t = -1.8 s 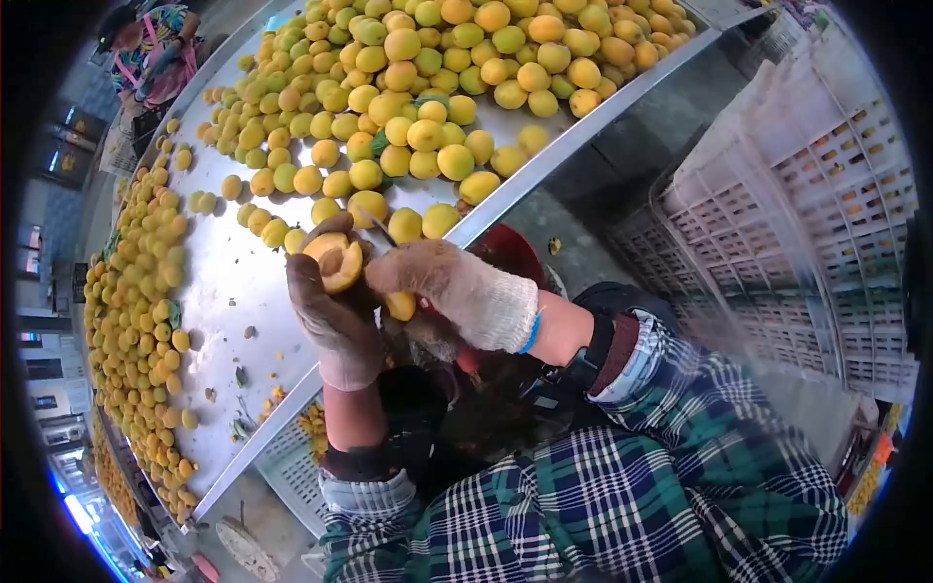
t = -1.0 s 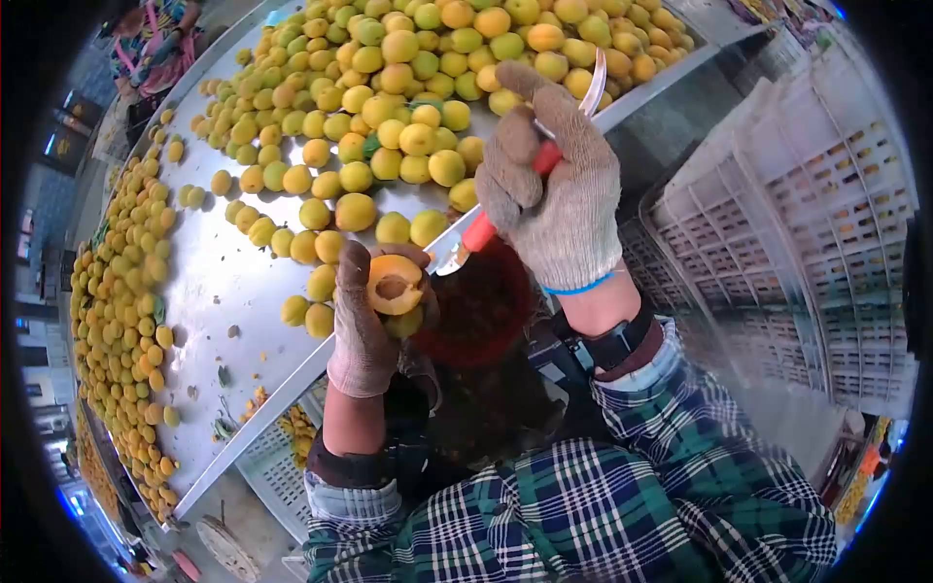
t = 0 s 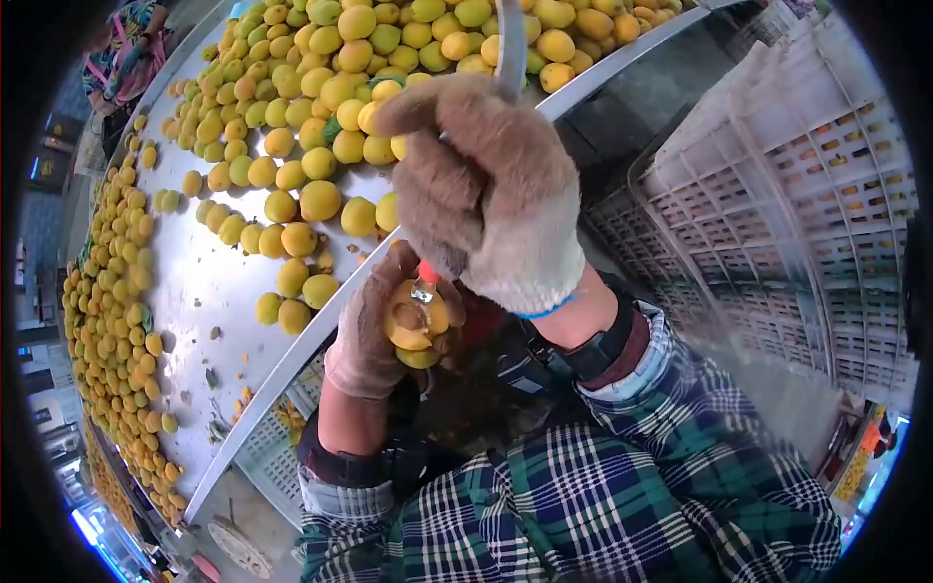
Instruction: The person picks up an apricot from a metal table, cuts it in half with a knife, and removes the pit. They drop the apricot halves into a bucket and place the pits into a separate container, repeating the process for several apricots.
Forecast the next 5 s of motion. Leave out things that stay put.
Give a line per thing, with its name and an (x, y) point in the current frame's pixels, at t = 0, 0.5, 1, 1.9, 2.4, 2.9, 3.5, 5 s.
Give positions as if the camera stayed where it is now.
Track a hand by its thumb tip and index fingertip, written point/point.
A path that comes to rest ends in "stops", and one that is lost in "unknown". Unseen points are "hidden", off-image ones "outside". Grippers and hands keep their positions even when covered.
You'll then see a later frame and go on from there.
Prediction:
red-handled curved knife with pitting scoop: (499, 105) (492, 150) (445, 170) (439, 228) (377, 251) (357, 284) (398, 218) (380, 186)
apricot half with pit: (415, 315) (411, 282) (432, 286) (412, 340) (336, 256) (335, 268) (326, 277) hidden
yellow-green apricot half: (418, 356) (412, 317) (431, 315) (437, 370) (362, 307) (356, 311) (349, 316) hidden
left hand: (408, 264)/(441, 259) (380, 240)/(428, 253) (412, 256)/(434, 260) (370, 264)/(451, 308) (272, 233)/(339, 215) (281, 236)/(334, 215) (269, 241)/(333, 234) (210, 242)/(216, 198)
right hand: (467, 97)/(394, 122) (512, 67)/(469, 113) (471, 66)/(462, 174) (481, 90)/(464, 147) (341, 268)/(332, 226) (336, 294)/(324, 251) (352, 220)/(345, 221) (376, 204)/(373, 192)

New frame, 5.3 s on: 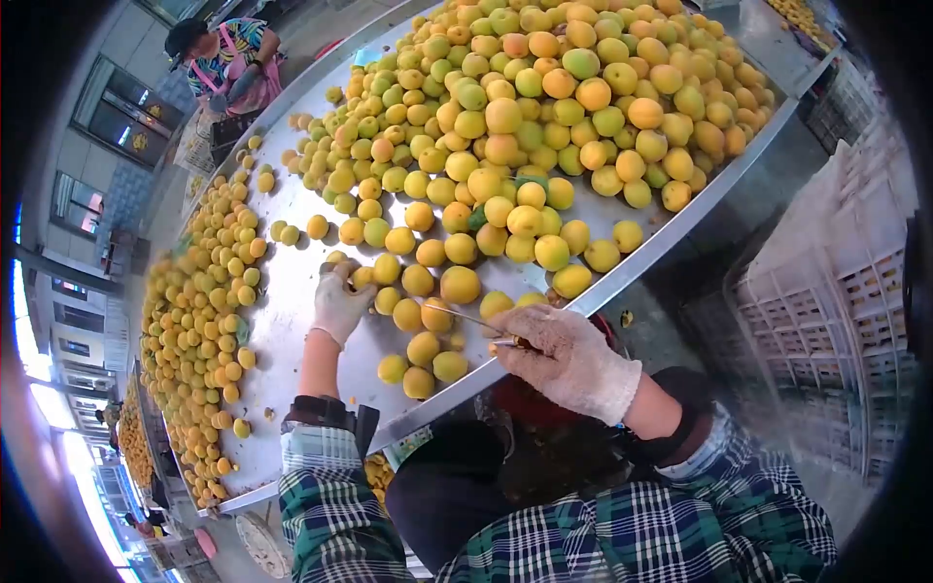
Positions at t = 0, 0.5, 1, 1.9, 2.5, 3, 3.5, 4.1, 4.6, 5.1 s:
red-handled curved knife with pitting scoop: (503, 337) (535, 299) (508, 325) (500, 352) (505, 362) (496, 372) (489, 359) (487, 362) (493, 363) (473, 358)
yellow apricot: (337, 264) (450, 322) (486, 335) (482, 366) (452, 350) (453, 352) (449, 346) (452, 343) (473, 356) (494, 354)
left hand: (366, 292)/(356, 267) (433, 331)/(445, 277) (458, 315)/(487, 303) (477, 346)/(473, 328) (388, 326)/(467, 320) (393, 332)/(466, 322) (416, 349)/(450, 307) (424, 335)/(460, 314) (448, 345)/(475, 315) (529, 373)/(505, 338)
right hand: (504, 353)/(494, 329) (527, 324)/(527, 271) (516, 349)/(511, 284) (495, 377)/(494, 327) (502, 382)/(520, 311) (487, 390)/(504, 325) (486, 382)/(500, 312) (479, 373)/(495, 309) (492, 378)/(500, 307) (508, 355)/(517, 339)

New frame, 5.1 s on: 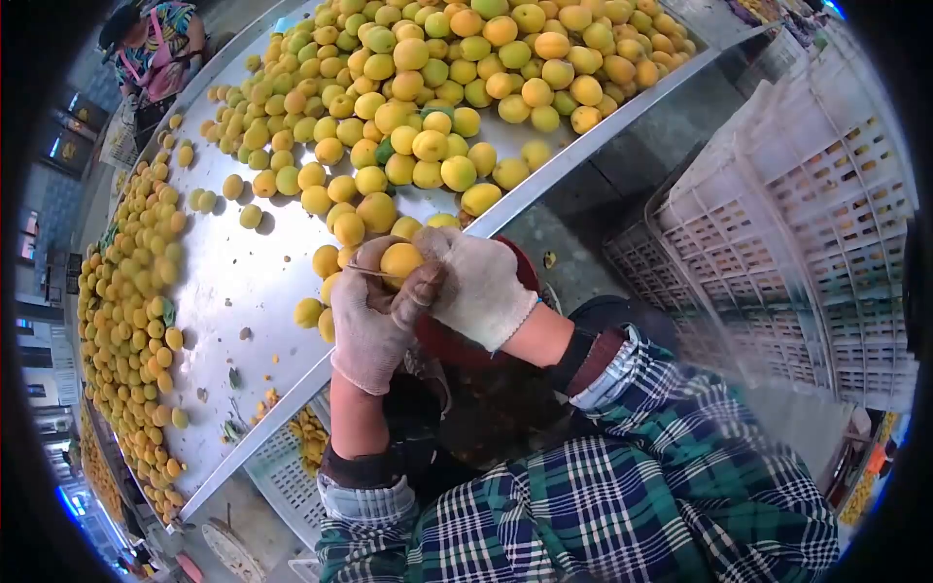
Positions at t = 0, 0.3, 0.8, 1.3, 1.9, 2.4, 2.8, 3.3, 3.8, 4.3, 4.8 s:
red-handled curved knife with pitting scoop: (382, 275) (385, 282) (389, 286) (434, 226) (427, 231) (423, 240) (562, 165) (588, 155) (548, 177) (532, 171) (528, 172)
yellow apricot: (401, 264) (403, 270) (414, 272) (394, 237) (380, 251) (348, 252) (455, 280) (470, 285) (480, 302) (475, 313) (464, 306)
left hand: (438, 275)/(412, 248) (445, 280)/(413, 244) (446, 282)/(421, 239) (370, 251)/(395, 238) (320, 226)/(369, 205) (307, 240)/(363, 222) (422, 232)/(472, 265) (437, 232)/(483, 258) (468, 263)/(474, 267) (472, 269)/(488, 287) (436, 248)/(477, 291)
right hand: (417, 268)/(426, 252) (414, 274)/(424, 256) (428, 289)/(425, 263) (430, 245)/(426, 208) (400, 279)/(376, 230) (410, 253)/(382, 230) (584, 99)/(537, 133) (506, 192)/(520, 163) (551, 126)/(513, 168) (541, 116)/(522, 163) (546, 116)/(527, 153)

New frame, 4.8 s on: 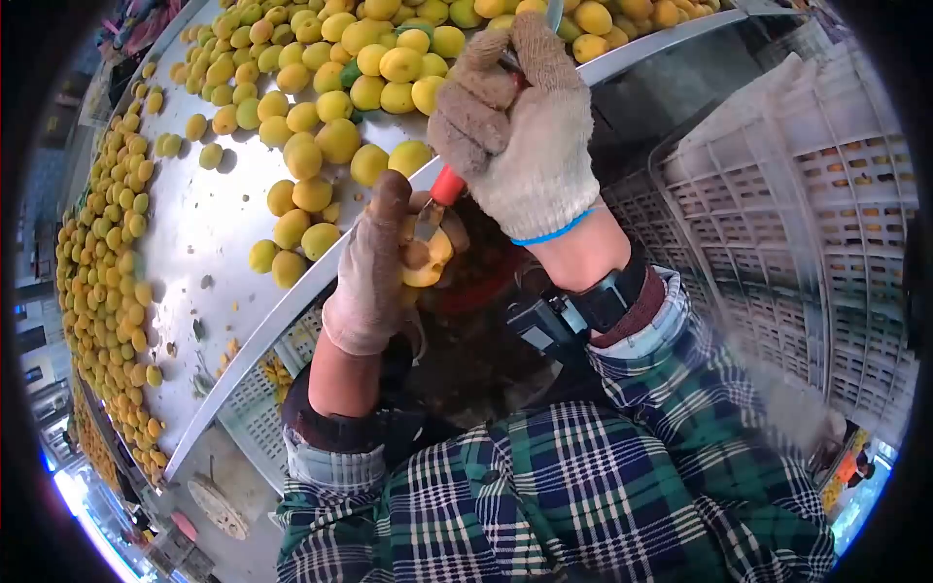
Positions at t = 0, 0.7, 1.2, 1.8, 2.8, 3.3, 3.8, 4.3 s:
red-handled curved knife with pitting scoop: (510, 85) (541, 85) (380, 178) (443, 135) (504, 96) (509, 90) (465, 67) (410, 112)
yellow apricot: (423, 252) (392, 220) (343, 198) (241, 212) hidden hidden hidden hidden
left hand: (388, 180)/(441, 234) (335, 165)/(414, 195) (307, 179)/(349, 175) (198, 196)/(251, 177) (277, 295)/(234, 254) (281, 164)/(290, 165) (195, 173)/(182, 173) (215, 122)/(212, 111)
right hand: (539, 18)/(509, 59) (555, 24)/(533, 62) (337, 211)/(357, 225) (409, 162)/(399, 157) (486, 59)/(469, 52) (483, 62)/(465, 59) (447, 72)/(438, 64) (395, 124)/(382, 103)

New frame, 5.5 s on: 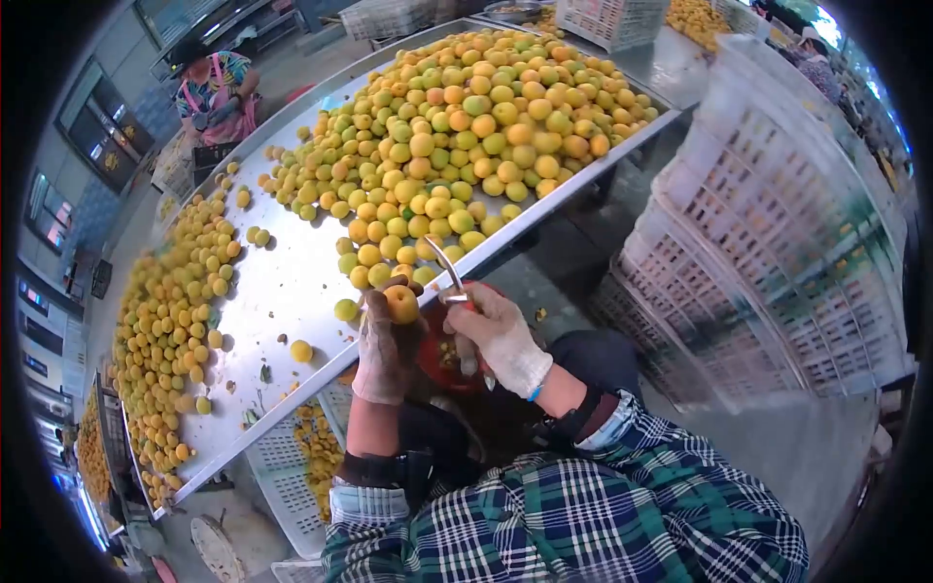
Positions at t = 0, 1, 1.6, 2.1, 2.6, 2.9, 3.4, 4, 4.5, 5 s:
red-handled curved knife with pitting scoop: (459, 293) (583, 280) (538, 310) (432, 345) (393, 378) (373, 397) (396, 387) (395, 376) (429, 391) (446, 376)
orange-yellow apricot: (399, 305) (577, 299) (522, 328) (409, 374) (361, 360) (337, 375) (346, 370) (354, 359) (379, 372) (412, 357)
left hand: (369, 293)/(402, 281) (582, 276)/(565, 280) (533, 319)/(516, 300) (412, 384)/(415, 345) (316, 350)/(369, 338) (296, 372)/(340, 342) (305, 381)/(338, 334) (350, 364)/(361, 320) (377, 385)/(383, 323) (399, 363)/(411, 313)
right hand: (454, 314)/(449, 309) (576, 312)/(591, 264) (546, 347)/(543, 294) (436, 392)/(445, 361) (393, 422)/(406, 420) (385, 418)/(399, 398) (396, 408)/(415, 385) (408, 407)/(419, 374) (435, 419)/(456, 401) (453, 399)/(471, 385)

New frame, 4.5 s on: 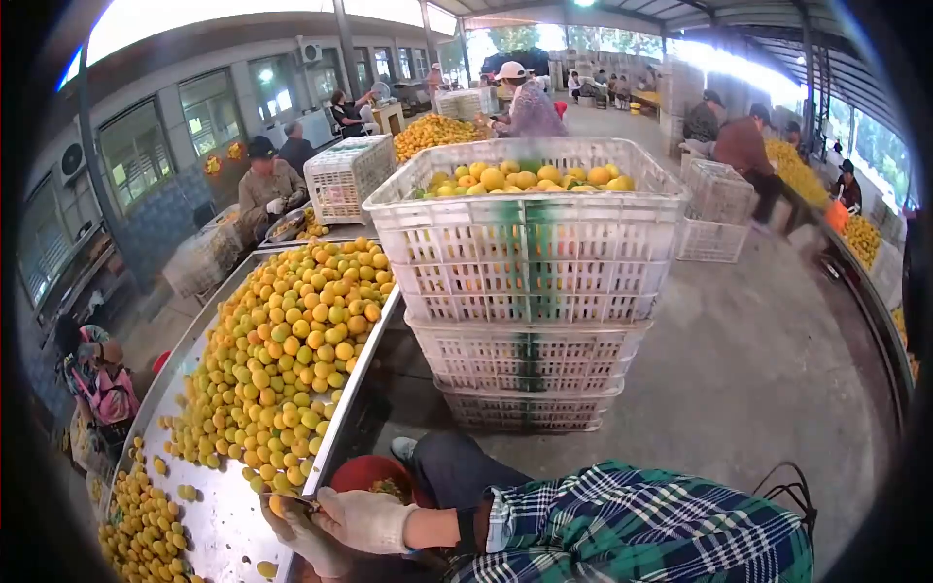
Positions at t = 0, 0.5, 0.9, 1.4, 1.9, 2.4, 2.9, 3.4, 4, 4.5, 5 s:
red-handled curved knife with pitting scoop: (311, 504) (316, 493) (321, 496) (326, 499) (332, 500) (325, 486) (326, 491) (318, 500) (333, 506) (341, 520) (351, 493)
orange-yellow apricot: (280, 504) (292, 490) (300, 490) (303, 492) (316, 493) (341, 480) (340, 486) (330, 494) (343, 494) (349, 506) (303, 507)
left hand: (275, 503)/(272, 482) (282, 490)/(282, 469) (286, 487)/(289, 471) (280, 489)/(302, 481) (303, 489)/(304, 476) (358, 472)/(339, 467) (354, 478)/(336, 471) (337, 491)/(320, 475) (365, 492)/(345, 478) (374, 507)/(344, 484) (325, 504)/(301, 491)
right hand: (321, 517)/(334, 507) (325, 502)/(337, 495) (335, 508)/(343, 497) (339, 510)/(349, 499) (347, 506)/(355, 492) (359, 485)/(360, 473) (361, 492)/(359, 484) (345, 496)/(342, 484) (358, 494)/(355, 482) (362, 511)/(349, 497) (363, 491)/(355, 479)

